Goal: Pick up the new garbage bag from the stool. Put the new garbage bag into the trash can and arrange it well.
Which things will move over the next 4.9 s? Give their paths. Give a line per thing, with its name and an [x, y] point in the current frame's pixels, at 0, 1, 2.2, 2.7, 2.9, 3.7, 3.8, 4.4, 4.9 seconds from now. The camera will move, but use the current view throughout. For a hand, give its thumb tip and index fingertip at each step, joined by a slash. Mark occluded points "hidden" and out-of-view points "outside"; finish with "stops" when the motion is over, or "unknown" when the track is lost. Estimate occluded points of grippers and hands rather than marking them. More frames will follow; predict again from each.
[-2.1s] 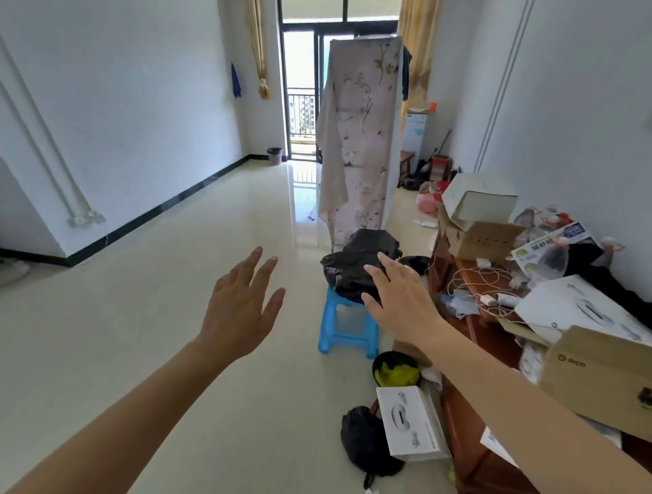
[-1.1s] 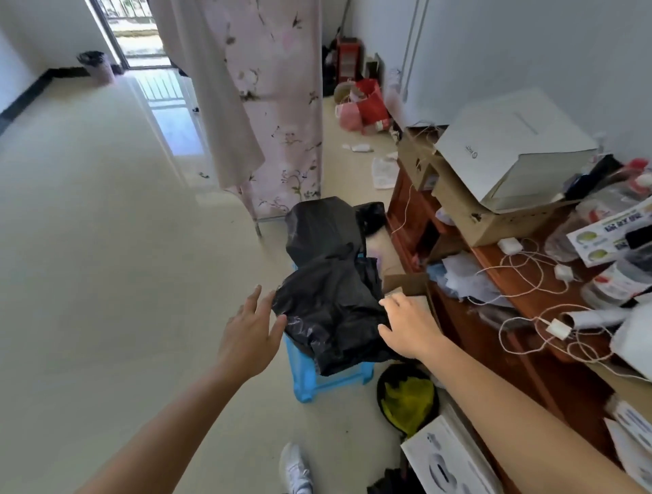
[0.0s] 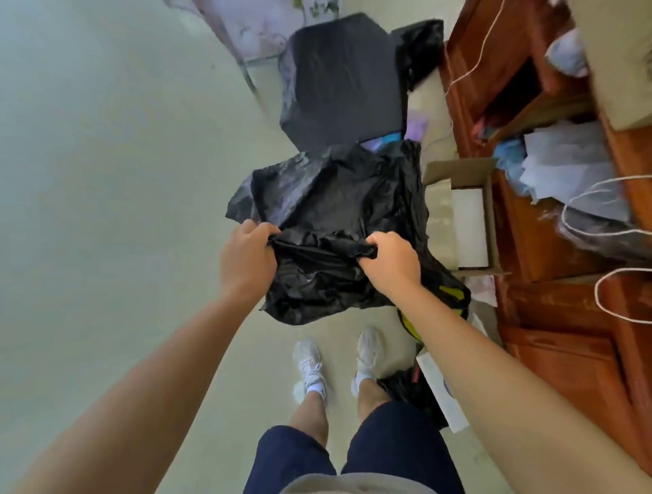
black plastic garbage bag: [331, 234] outside outside outside outside outside outside outside outside
right hand: [362, 255]/[363, 246] outside outside outside outside outside outside outside outside

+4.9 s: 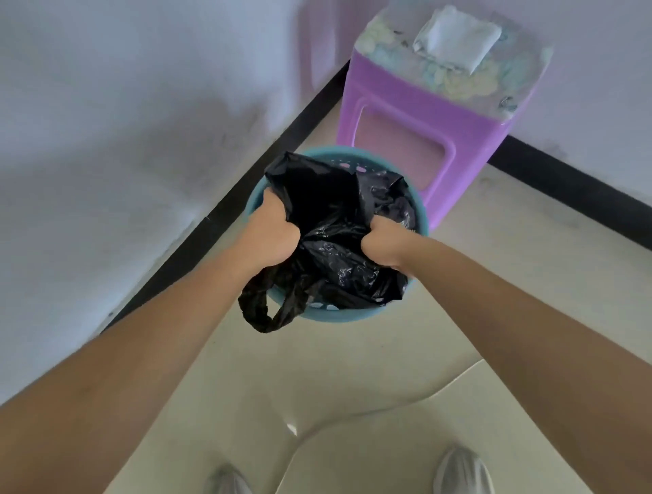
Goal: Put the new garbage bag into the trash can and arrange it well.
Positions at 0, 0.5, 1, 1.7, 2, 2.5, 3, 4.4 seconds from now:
black plastic garbage bag: [328, 236] [315, 246] [327, 240] [331, 216] [331, 221] [335, 215] [334, 219] [315, 185]
left hand: [284, 228]/[279, 180] [276, 191]/[274, 195] [278, 170]/[279, 191] [244, 143]/[246, 154] [266, 156]/[265, 168] [256, 183]/[263, 189] [277, 200]/[271, 208] [263, 242]/[275, 241]
right hand: [370, 244]/[357, 236] [368, 247]/[355, 245] [433, 164]/[410, 118] [440, 169]/[424, 153] [401, 156]/[419, 166] [400, 171]/[396, 178] [405, 170]/[391, 195] [369, 236]/[366, 241]

